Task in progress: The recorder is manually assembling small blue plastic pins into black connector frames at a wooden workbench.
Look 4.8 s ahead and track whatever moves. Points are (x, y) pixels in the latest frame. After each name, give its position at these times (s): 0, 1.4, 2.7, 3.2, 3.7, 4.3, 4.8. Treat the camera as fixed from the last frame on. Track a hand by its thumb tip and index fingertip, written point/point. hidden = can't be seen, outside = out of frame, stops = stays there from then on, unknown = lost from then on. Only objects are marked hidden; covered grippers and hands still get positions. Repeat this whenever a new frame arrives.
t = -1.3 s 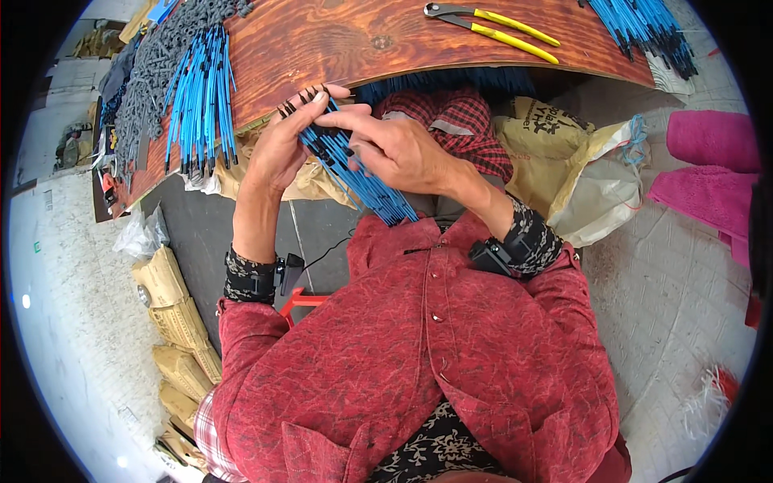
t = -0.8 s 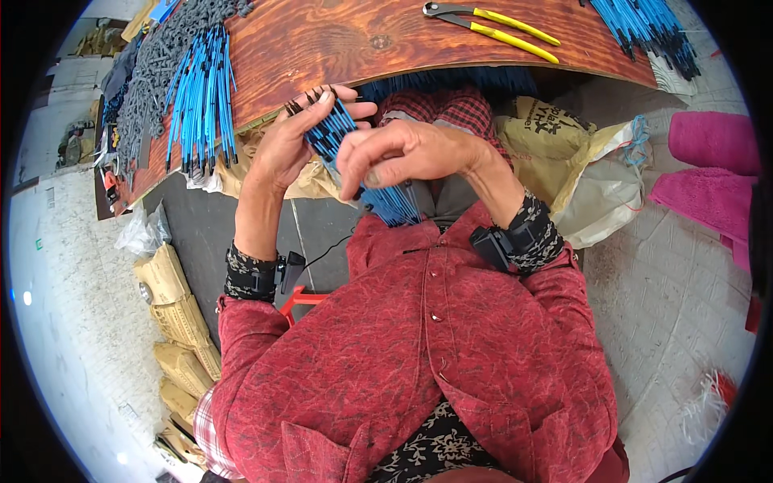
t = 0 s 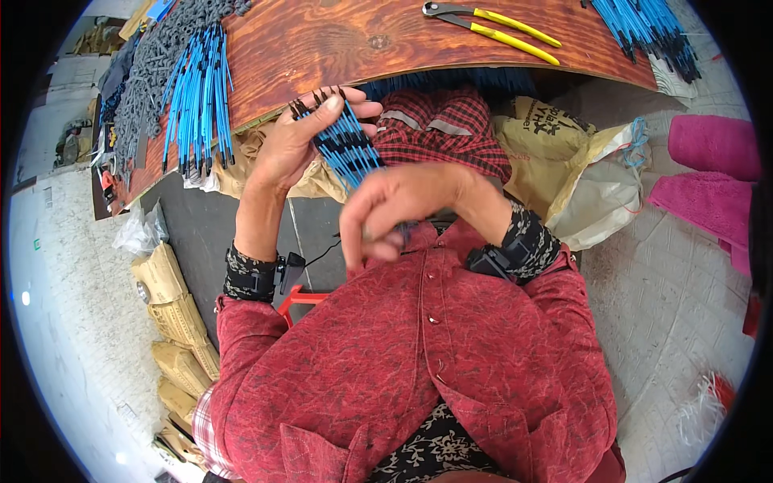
bundle of blue ribs with black tips: (348, 151) (365, 167) (369, 167) (373, 157) (373, 158) (371, 158) (380, 156)
left hand: (336, 95)/(359, 97) (344, 100)/(371, 95) (364, 102)/(387, 101) (320, 100)/(319, 86) (319, 103)/(319, 102) (318, 96)/(318, 100) (312, 89)/(319, 68)
right hand: (372, 245)/(353, 265) (338, 145)/(322, 125) (340, 143)/(334, 148) (352, 121)/(340, 136) (351, 117)/(338, 128) (347, 120)/(335, 132) (358, 116)/(344, 131)

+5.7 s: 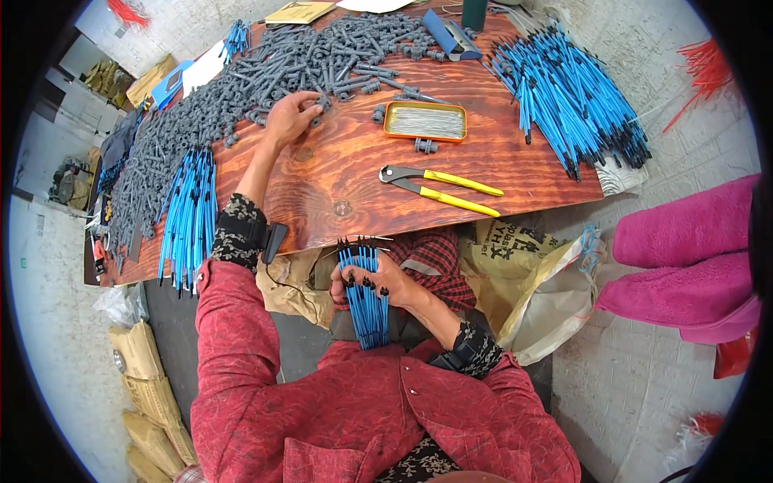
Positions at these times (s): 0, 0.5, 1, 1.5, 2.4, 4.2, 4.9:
bundle of blue ribs with black tips: (365, 296) (357, 303) (355, 309) (355, 307) (355, 312) (367, 311) (344, 329)
short gray plastic hub: hidden hidden hidden (301, 154) (299, 225) hidden (305, 264)
long gray plastic peg: (316, 101) (312, 140) (308, 143) stops
left hand: (319, 109)/(315, 97) (310, 146)/(322, 130) (309, 149)/(310, 137) (293, 162)/(300, 148) (302, 236)/(304, 219) (312, 96)/(310, 82) (296, 272)/(309, 245)
right hand: (372, 284)/(335, 274) (345, 278)/(329, 287) (339, 280)/(326, 288) (337, 277)/(327, 287) (337, 288)/(326, 293) (354, 288)/(342, 292) (325, 301)/(315, 308)

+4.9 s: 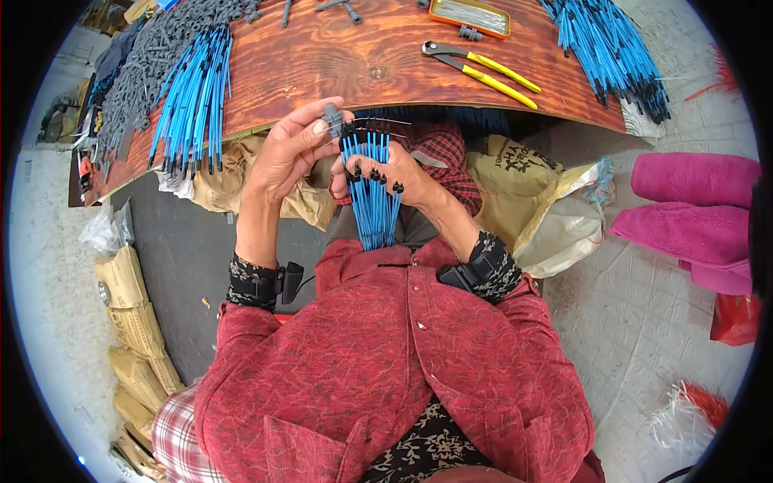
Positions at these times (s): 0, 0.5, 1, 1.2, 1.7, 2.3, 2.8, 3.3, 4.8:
left hand: (324, 122)/(340, 101) (324, 125)/(339, 99) (328, 127)/(339, 102) (324, 124)/(334, 105) (326, 121)/(336, 100) (320, 133)/(335, 109) (330, 138)/(332, 109) (346, 147)/(336, 104) (339, 150)/(337, 110)
right hand: (355, 156)/(338, 167) (357, 155)/(340, 163) (360, 154)/(343, 162) (360, 153)/(345, 162) (358, 154)/(342, 163) (352, 163)/(337, 164) (359, 163)/(338, 164) (354, 163)/(344, 164) (342, 174)/(335, 172)

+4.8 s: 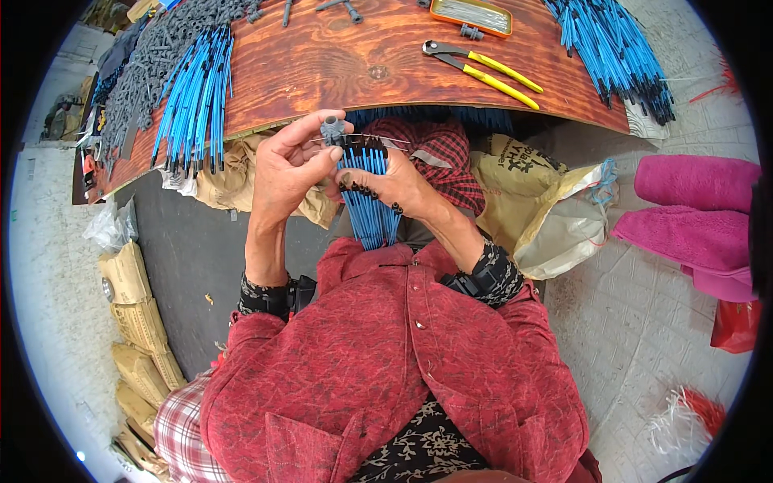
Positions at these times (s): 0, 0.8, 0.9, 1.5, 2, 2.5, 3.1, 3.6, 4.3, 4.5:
short gray plastic hub: (332, 130) (321, 144) (322, 145) (323, 139) (314, 134) (318, 133) (323, 141) (328, 135) (325, 140) (325, 145)
left hand: (337, 153)/(336, 113) (326, 169)/(333, 127) (327, 169)/(335, 125) (334, 162)/(333, 116) (322, 154)/(320, 117) (322, 157)/(327, 120) (324, 168)/(338, 124) (327, 162)/(340, 125) (324, 165)/(338, 129) (324, 172)/(339, 134)
right hand: (341, 175)/(335, 173) (331, 188)/(332, 180) (334, 188)/(334, 183) (335, 189)/(331, 177) (326, 175)/(335, 166) (335, 170)/(337, 164) (336, 178)/(342, 166) (340, 187)/(347, 165) (352, 168)/(364, 166) (350, 168)/(363, 168)

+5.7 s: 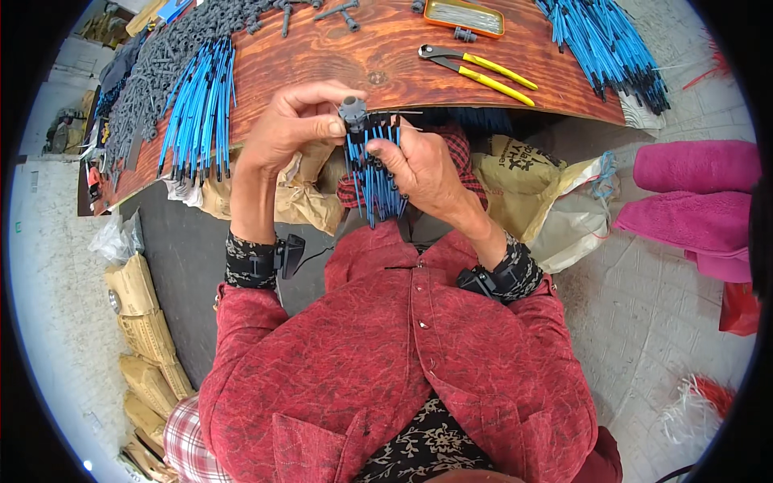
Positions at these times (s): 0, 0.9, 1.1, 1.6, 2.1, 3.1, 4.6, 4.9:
bundle of blue ribs with black tips: (374, 173) (378, 195) (380, 195) (388, 188) (386, 186) (391, 188) stops
short gray plastic hub: (353, 111) (362, 142) (362, 135) (371, 119) (379, 107) (380, 108) stops
left hand: (343, 134)/(358, 101) (351, 158)/(371, 134) (352, 150)/(373, 117) (364, 136)/(366, 85) (379, 130)/(382, 94) (378, 132)/(385, 100) stops
right hand: (367, 148)/(383, 144) (379, 174)/(382, 168) (380, 171)/(383, 166) (384, 155)/(396, 153) (382, 149)/(402, 146) (385, 148)/(403, 147) (383, 166)/(397, 151) (379, 174)/(390, 151)

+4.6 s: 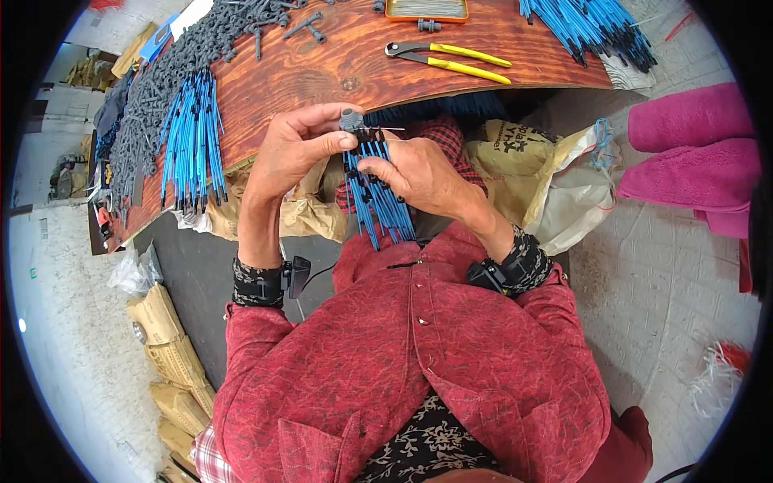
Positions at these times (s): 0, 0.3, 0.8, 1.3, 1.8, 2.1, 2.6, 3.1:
bundle of blue ribs with black tips: (376, 191) (375, 190) (376, 186) (360, 176) (349, 174) stops
short gray plastic hub: (350, 121) (353, 119) (354, 113) (327, 103) (313, 100) (311, 101) (311, 107) (309, 112)
left hand: (350, 139)/(356, 111) (351, 138)/(355, 109) (354, 133)/(357, 105) (331, 119)/(334, 97) (317, 113)/(318, 95) (317, 116)/(316, 95) (318, 124)/(317, 99) (314, 128)/(313, 104)
right hand: (362, 168)/(376, 152) (359, 176)/(370, 152) (357, 163)/(368, 140) (363, 145)/(374, 113) (340, 147)/(339, 118) (338, 146)/(336, 119) (342, 146)/(337, 124) (348, 146)/(359, 130)

